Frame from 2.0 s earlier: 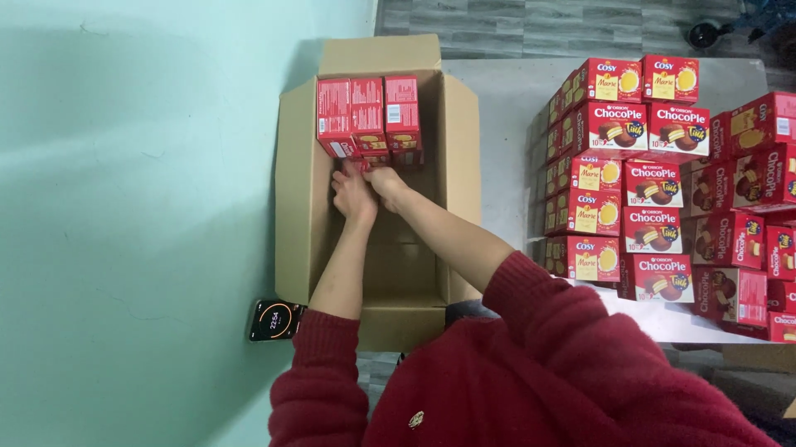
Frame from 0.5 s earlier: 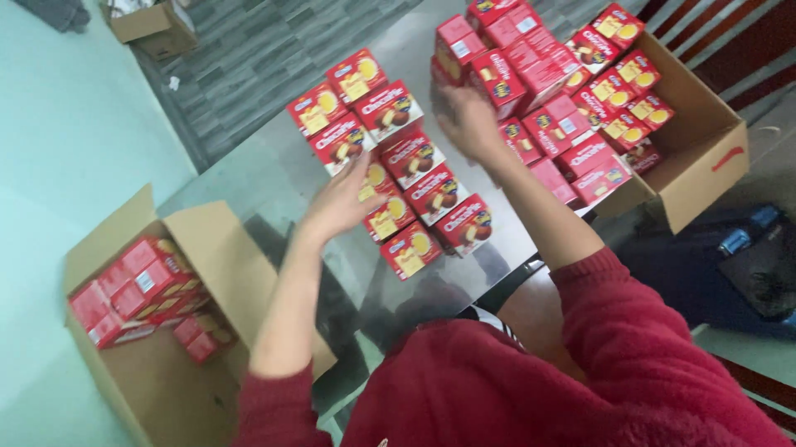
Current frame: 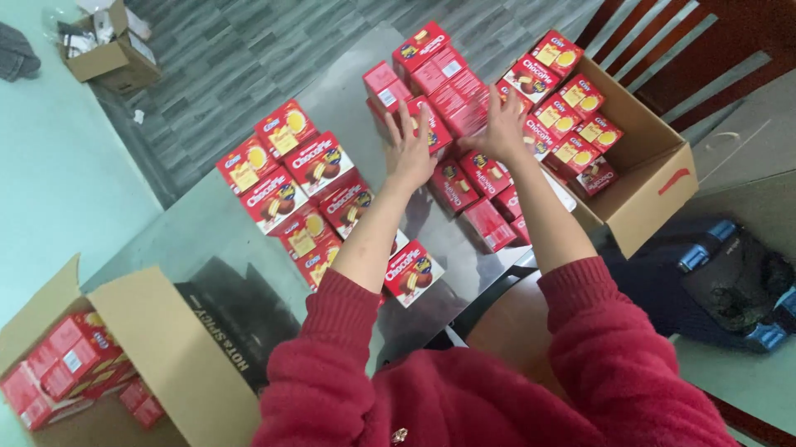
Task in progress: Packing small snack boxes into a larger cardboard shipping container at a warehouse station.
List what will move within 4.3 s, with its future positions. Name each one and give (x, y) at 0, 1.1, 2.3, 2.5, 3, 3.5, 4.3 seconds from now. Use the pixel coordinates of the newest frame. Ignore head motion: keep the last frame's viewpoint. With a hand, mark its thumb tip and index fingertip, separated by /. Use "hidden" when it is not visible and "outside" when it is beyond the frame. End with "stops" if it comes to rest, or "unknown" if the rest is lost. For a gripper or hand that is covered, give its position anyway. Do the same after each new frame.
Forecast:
red ChocoPie box: (425, 127) (394, 168) (126, 429) (139, 399) (169, 368) (189, 347) hidden
red ChocoPie box: (466, 109) (459, 141) outside outside (152, 391) (176, 350) hidden
left hand: (435, 157)/(421, 105) (377, 174)/(328, 145) (107, 446)/outside (134, 421)/(78, 431) (165, 392)/(121, 390) (189, 376)/(173, 361) (130, 412)/(103, 394)
right hand: (455, 140)/(491, 83) (490, 140)/(484, 106) outside/(82, 407) outside/(124, 395) (191, 375)/(158, 351) (196, 354)/(202, 349) (129, 426)/(104, 409)

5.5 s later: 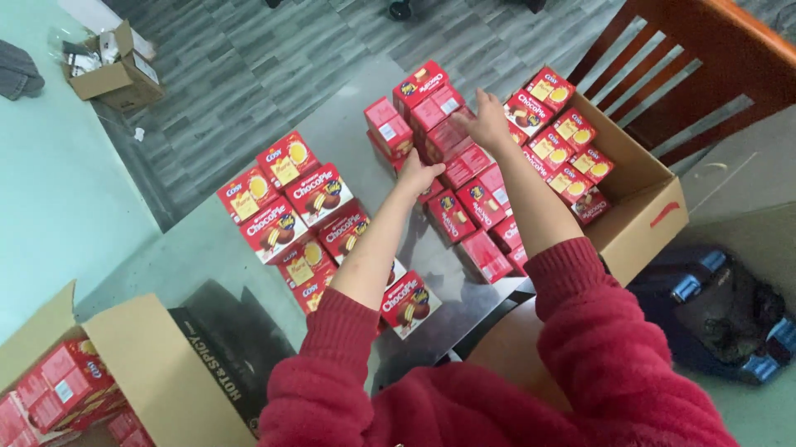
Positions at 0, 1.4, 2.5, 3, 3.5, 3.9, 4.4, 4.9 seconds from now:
red Cosy Marie biscuit box: (442, 139) (323, 172) outside outside outside outside outside outside
red Cosy Marie biscuit box: (461, 125) (378, 167) outside (89, 438) (98, 418) (104, 402) (96, 404) outside
left hand: (451, 164)/(422, 145) (283, 169)/(316, 159) outside outside (43, 443)/(59, 434) (108, 438)/(72, 422) (111, 429)/(82, 407) outside/(84, 429)
right hand: (448, 118)/(476, 91) (367, 208)/(371, 182) outside/(11, 439) outside/(96, 410) (117, 444)/(110, 396) (145, 410)/(113, 388) (132, 414)/(103, 396) outside/(93, 445)

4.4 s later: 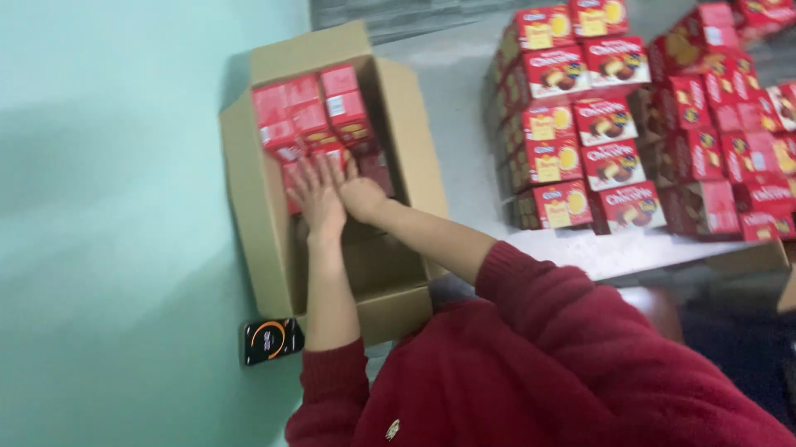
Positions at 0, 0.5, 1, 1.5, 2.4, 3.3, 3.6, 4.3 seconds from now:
red Cosy Marie biscuit box: (296, 186) (304, 193) (326, 204) (326, 204) (326, 204) (326, 204) (326, 204) hidden
red Cosy Marie biscuit box: (330, 160) (330, 175) (318, 193) stops
red ChocoPie box: (762, 196) (762, 196) (762, 196) (762, 196) (763, 238) (791, 177) (691, 151) (324, 180)
red ChocoPie box: (766, 225) (766, 225) (766, 225) (754, 241) outside outside (756, 183) (401, 160)
left hand: (329, 189)/(320, 156) (348, 207)/(334, 170) (637, 172)/(644, 121) (732, 235)/(750, 196) (730, 237)/outside outside (669, 99)/(676, 129) (263, 175)/(277, 164)
right hand: (348, 187)/(334, 158) (359, 208)/(354, 184) (614, 137)/(620, 113) (793, 218)/outside (782, 274)/outside outside outside/(770, 160) (391, 214)/(387, 132)

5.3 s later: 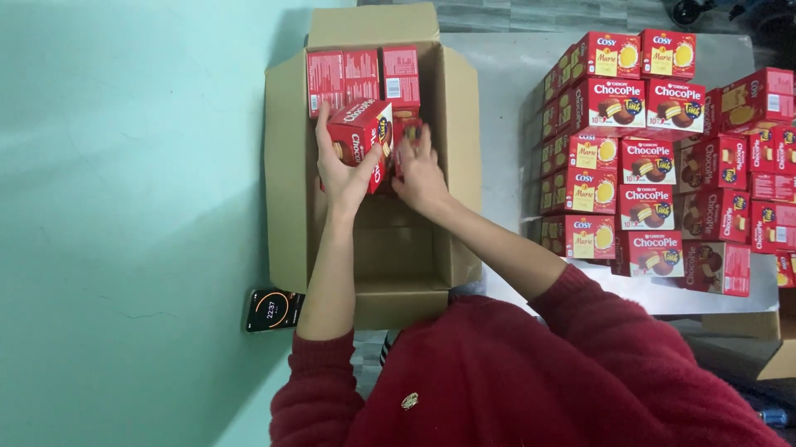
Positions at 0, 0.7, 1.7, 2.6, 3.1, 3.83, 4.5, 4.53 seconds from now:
red ChocoPie box: (361, 139) (347, 144) (318, 152) stops
red ChocoPie box: (408, 139) (413, 166) stops
red Cosy Marie biscuit box: hidden hidden hidden outside outside outside (705, 188) (700, 186)
red ChocoPie box: hidden hidden hidden outside (780, 229) outside outside outside
left hand: (384, 145)/(324, 98) (347, 144)/(297, 119) (459, 148)/(441, 113) (729, 267)/(741, 229) (728, 261)/(748, 238) outside (691, 166)/(692, 150) (683, 163)/(685, 150)
right hand: (396, 185)/(404, 142) (358, 192)/(369, 145) (489, 185)/(488, 158) (780, 236)/outside (751, 243)/outside outside outside outside

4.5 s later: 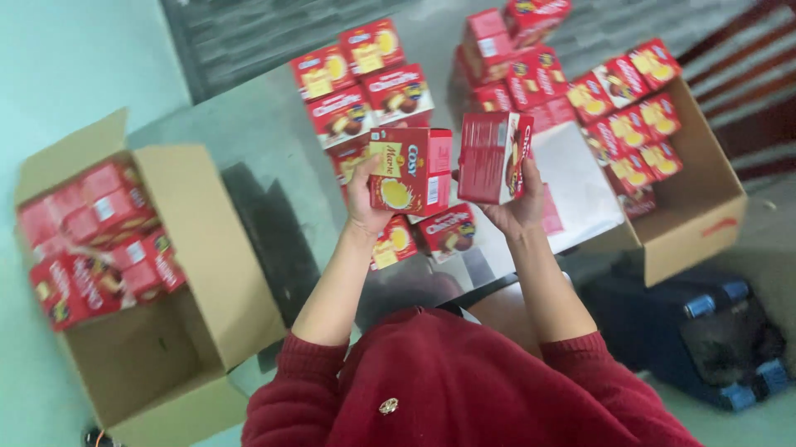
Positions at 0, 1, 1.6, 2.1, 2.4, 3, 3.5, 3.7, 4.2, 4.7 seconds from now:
red Cosy Marie biscuit box: (410, 170) (110, 293) (121, 328) (140, 317) (129, 239) (136, 253) stops
red ChocoPie box: (495, 156) (74, 261) (83, 267) (32, 306) (66, 276) (79, 273) (89, 277) stops
red ChocoPie box: (520, 155) (520, 155) (520, 155) (520, 155) (520, 155) (520, 155) (520, 155) (520, 155) (510, 153) (496, 157)
red ChocoPie box: (538, 209) (538, 209) (538, 209) (538, 209) (538, 209) (538, 209) (538, 209) (538, 209) (526, 196) (523, 208)
left hand: (380, 158)/(388, 140) (38, 333)/(88, 305) (63, 354)/(98, 337) (107, 339)/(114, 315) (132, 288)/(60, 273) (122, 294)/(81, 276) (197, 257)/(153, 221) (329, 233)/(310, 184) (514, 186)/(542, 166) (528, 183)/(530, 173)
right hand: (524, 151)/(486, 142) (110, 282)/(99, 215) (100, 302)/(102, 254) (96, 357)/(83, 289) (97, 253)/(111, 208) (139, 268)/(116, 236) (230, 262)/(209, 230) (338, 209)/(335, 174) (510, 201)/(561, 166) (525, 229)/(556, 190)

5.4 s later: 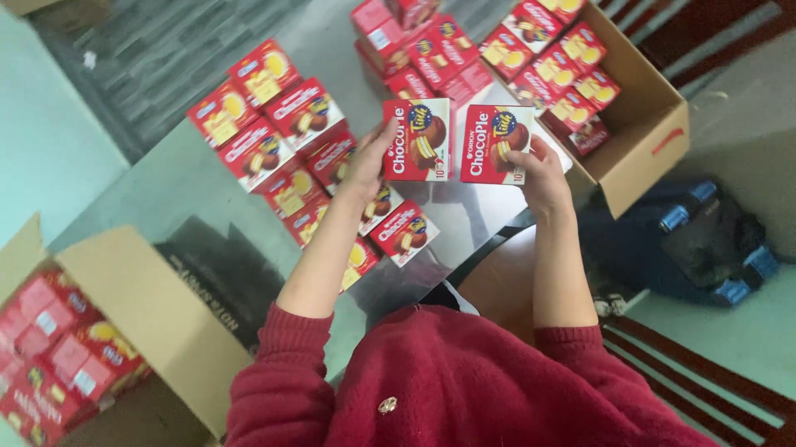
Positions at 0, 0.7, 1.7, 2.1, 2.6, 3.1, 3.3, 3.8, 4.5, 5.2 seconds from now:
red ChocoPie box: (417, 139) (173, 282) outside outside outside outside outside outside outside outside
red ChocoPie box: (498, 144) (229, 242) outside (10, 319) (15, 323) (12, 320) (11, 321) outside (12, 331) (12, 331)
red ChocoPie box: (404, 233) (404, 233) (404, 233) (404, 233) (404, 233) (404, 233) (404, 233) (404, 233) (397, 244) (425, 237)
left hand: (398, 120)/(404, 120) (83, 342)/(98, 291) outside outside outside outside outside outside (357, 275)/(330, 252) (419, 258)/(400, 253)
right hand: (506, 152)/(512, 131) (215, 288)/(211, 250) outside outside/(3, 330) outside/(24, 302) outside/(21, 304) outside/(22, 303) outside/(29, 309) (353, 216)/(370, 185) (411, 233)/(425, 211)

